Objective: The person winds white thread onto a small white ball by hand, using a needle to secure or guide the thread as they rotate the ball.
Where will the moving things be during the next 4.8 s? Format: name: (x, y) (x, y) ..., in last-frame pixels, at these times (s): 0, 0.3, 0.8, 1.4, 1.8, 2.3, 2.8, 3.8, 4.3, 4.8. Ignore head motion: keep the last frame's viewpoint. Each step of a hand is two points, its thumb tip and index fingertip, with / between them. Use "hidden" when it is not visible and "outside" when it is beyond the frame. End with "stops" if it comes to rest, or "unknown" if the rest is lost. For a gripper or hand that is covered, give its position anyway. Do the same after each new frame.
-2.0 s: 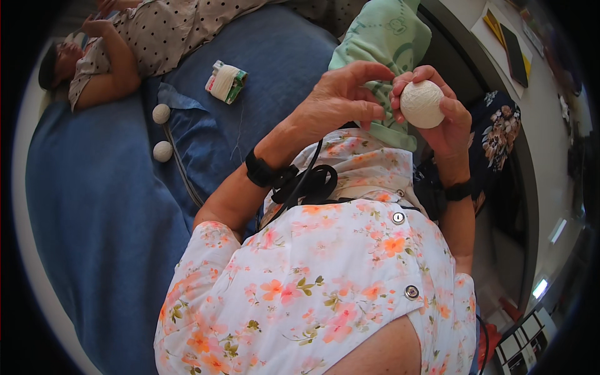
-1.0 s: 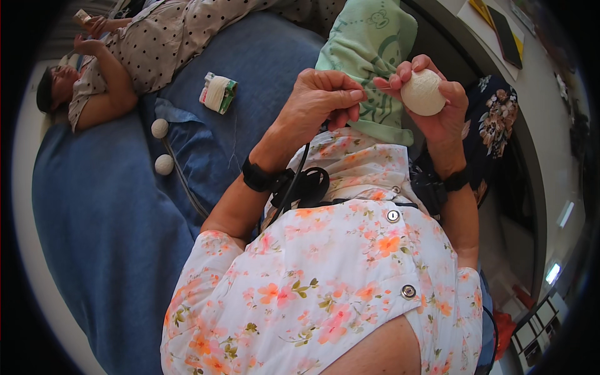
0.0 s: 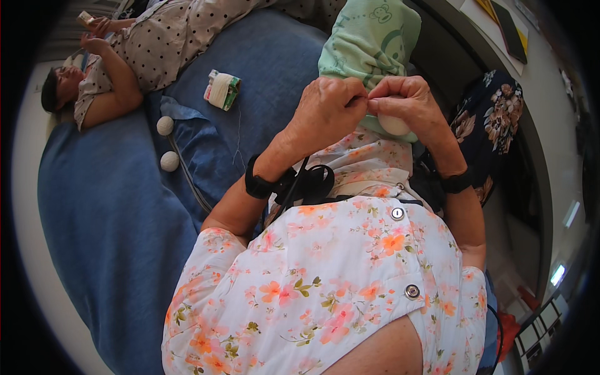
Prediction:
white thread-wound ball: (394, 121) (394, 119) (393, 119) (396, 120) (395, 120) (395, 121) (396, 122) (393, 131) (385, 132) (394, 116)
white thread strand: (238, 141) (238, 141) (238, 141) (238, 141) (238, 141) (244, 149) (244, 127) (268, 96) (269, 103) (235, 103)
left hand: (362, 101)/(359, 103) (352, 96)/(352, 95) (320, 129)/(320, 125) (260, 206)/(256, 220) (246, 184)/(241, 186) (252, 170)/(247, 170) (254, 157)/(252, 160) (348, 110)/(339, 111) (358, 112)/(352, 111) (331, 98)/(332, 103)
right hand: (372, 105)/(369, 104) (374, 101)/(371, 104) (375, 98)/(372, 102) (377, 99)/(374, 101) (377, 97)/(375, 99) (377, 98)/(377, 104) (375, 99)/(375, 105) (381, 118)/(376, 120) (370, 123)/(372, 123) (385, 94)/(383, 102)

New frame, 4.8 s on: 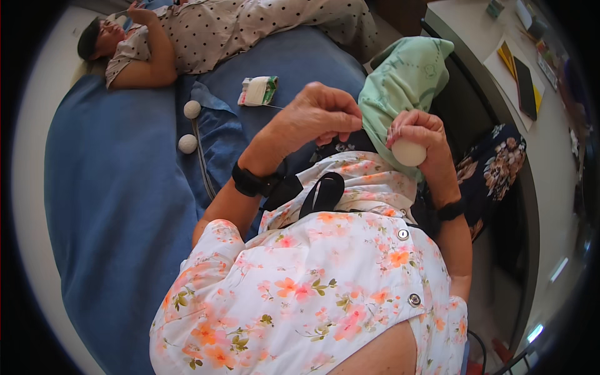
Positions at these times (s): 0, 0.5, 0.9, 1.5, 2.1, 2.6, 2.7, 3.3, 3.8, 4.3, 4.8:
white thread-wound ball: (409, 150) (412, 145) (411, 146) (411, 147) (420, 139) (415, 145) (414, 145) (411, 147) stops
white thread strand: (275, 107) (280, 107) (285, 107) (291, 107) (281, 120) (287, 122) stops
left hand: (361, 123)/(360, 128) (352, 94)/(355, 102) (367, 98)/(375, 108) (369, 99)/(384, 98) (372, 100)/(384, 93) (387, 112)/(398, 103) (389, 113)/(400, 105) (393, 123)/(402, 110) (395, 131)/(404, 116) (395, 134)/(404, 115) (394, 136)/(404, 115)
right hand: (405, 130)/(402, 136) (411, 124)/(406, 127) (408, 123)/(403, 125) (407, 123)/(404, 124) (419, 114)/(413, 114) (411, 118)/(404, 117) (410, 119)/(402, 117) (403, 125)/(398, 122) (402, 128)/(396, 124) stops

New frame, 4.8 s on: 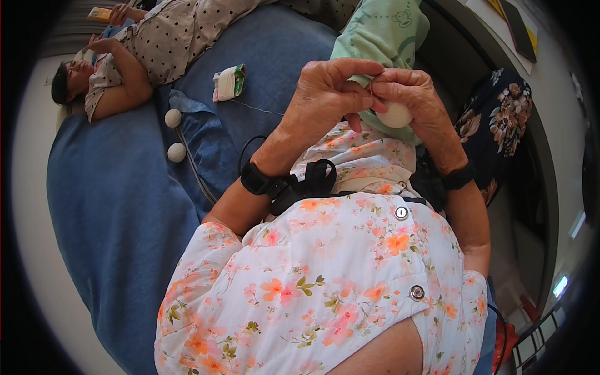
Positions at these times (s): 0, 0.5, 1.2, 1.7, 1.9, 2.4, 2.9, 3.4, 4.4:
white thread-wound ball: (395, 112) (394, 112) (395, 110) (399, 101) (399, 101) (396, 105) (394, 108) (394, 107) (393, 113)
white thread strand: (258, 109) (259, 109) (261, 102) (256, 110) (259, 103) (266, 100) (268, 99) (267, 95) (264, 101)
left hand: (374, 100)/(381, 74) (375, 100)/(382, 73) (376, 98)/(383, 66) (365, 92)/(364, 86) (361, 85)/(360, 82) (373, 76)/(367, 73) (374, 80)/(367, 74) (372, 77)/(366, 74) (364, 81)/(362, 76)
right hand: (380, 87)/(371, 85) (380, 86)/(371, 84) (384, 81)/(374, 81) (390, 71)/(383, 73) (390, 71)/(383, 73) (382, 78)/(376, 79) (383, 79)/(373, 82) (385, 76)/(373, 80) (377, 87)/(372, 91)

